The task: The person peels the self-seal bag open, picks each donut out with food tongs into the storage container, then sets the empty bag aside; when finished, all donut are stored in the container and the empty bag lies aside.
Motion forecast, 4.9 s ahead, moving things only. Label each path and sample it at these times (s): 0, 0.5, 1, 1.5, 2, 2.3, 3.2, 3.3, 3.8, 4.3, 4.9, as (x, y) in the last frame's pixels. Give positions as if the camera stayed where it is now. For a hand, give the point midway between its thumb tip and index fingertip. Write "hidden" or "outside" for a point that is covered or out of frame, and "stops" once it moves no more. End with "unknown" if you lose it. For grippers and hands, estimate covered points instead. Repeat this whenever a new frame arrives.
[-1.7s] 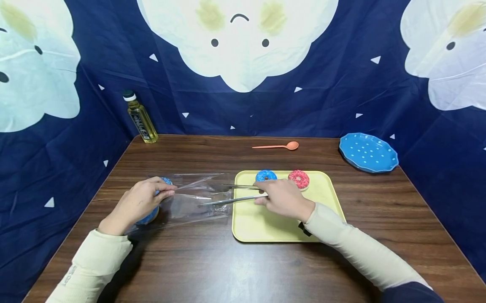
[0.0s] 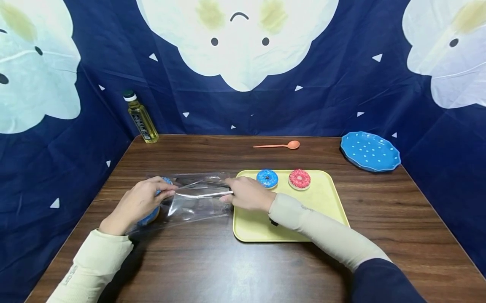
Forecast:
metal food tongs: (204, 190) (196, 189) (194, 190) (193, 191) (217, 190) (222, 191) (220, 191) (224, 191) (243, 195) (265, 197) (291, 203)
blue sprinkled donut: (164, 184) (164, 184) (169, 186) (173, 189) (178, 191) (181, 193) (188, 192) (191, 192) (207, 194) (226, 193) (250, 196)
right hand: (214, 191) (208, 193) (205, 192) (203, 191) (227, 194) (227, 196) (231, 196) (236, 197) (253, 196) (277, 202) (304, 211)

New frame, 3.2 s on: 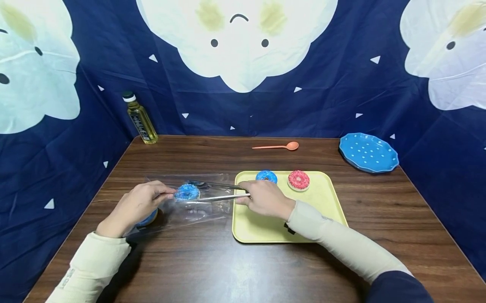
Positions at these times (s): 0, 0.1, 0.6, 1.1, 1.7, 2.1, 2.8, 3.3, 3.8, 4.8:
metal food tongs: (219, 192) (223, 192) (242, 195) (264, 198) (290, 204) (300, 209) (311, 215) (309, 212) (295, 199) (247, 190)
blue sprinkled donut: (188, 193) (191, 193) (207, 194) (225, 193) (250, 197) (260, 204) (269, 211) stops
right hand: (231, 197) (235, 198) (252, 197) (276, 203) (304, 212) (314, 217) (326, 221) (326, 219) (309, 205) (254, 194)

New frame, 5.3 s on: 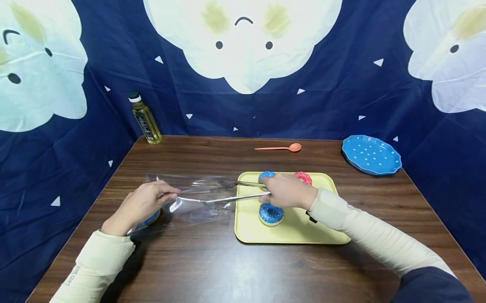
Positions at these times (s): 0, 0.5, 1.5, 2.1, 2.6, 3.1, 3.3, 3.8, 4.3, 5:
metal food tongs: (243, 190) (239, 191) (204, 196) (190, 196) (188, 195) (200, 190) (202, 191) (186, 193) (202, 188) (219, 191)
blue sprinkled donut: (150, 215) (150, 215) (150, 215) (150, 215) (150, 215) (158, 210) (159, 210) (156, 209) (170, 199) (187, 202)
right hand: (254, 195) (249, 197) (213, 193) (200, 191) (197, 192) (209, 187) (211, 187) (197, 189) (213, 185) (224, 190)

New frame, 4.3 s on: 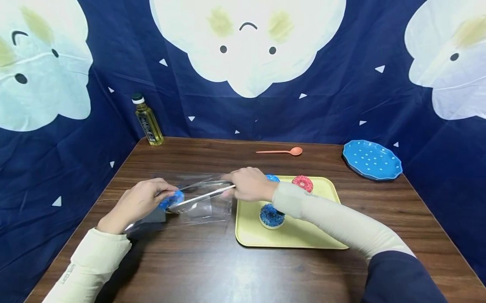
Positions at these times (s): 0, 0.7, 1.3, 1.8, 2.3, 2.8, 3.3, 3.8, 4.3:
metal food tongs: (204, 190) (220, 193) (223, 194) (247, 190) (270, 190) (294, 193) (320, 201) (337, 215) (343, 224)
blue sprinkled donut: (172, 200) (189, 204) (194, 203) (214, 195) (236, 190) (259, 189) (285, 194) (300, 206) (307, 213)
right hand: (215, 188) (225, 193) (228, 192) (255, 194) (279, 193) (305, 200) (334, 210) (350, 226) (357, 233)

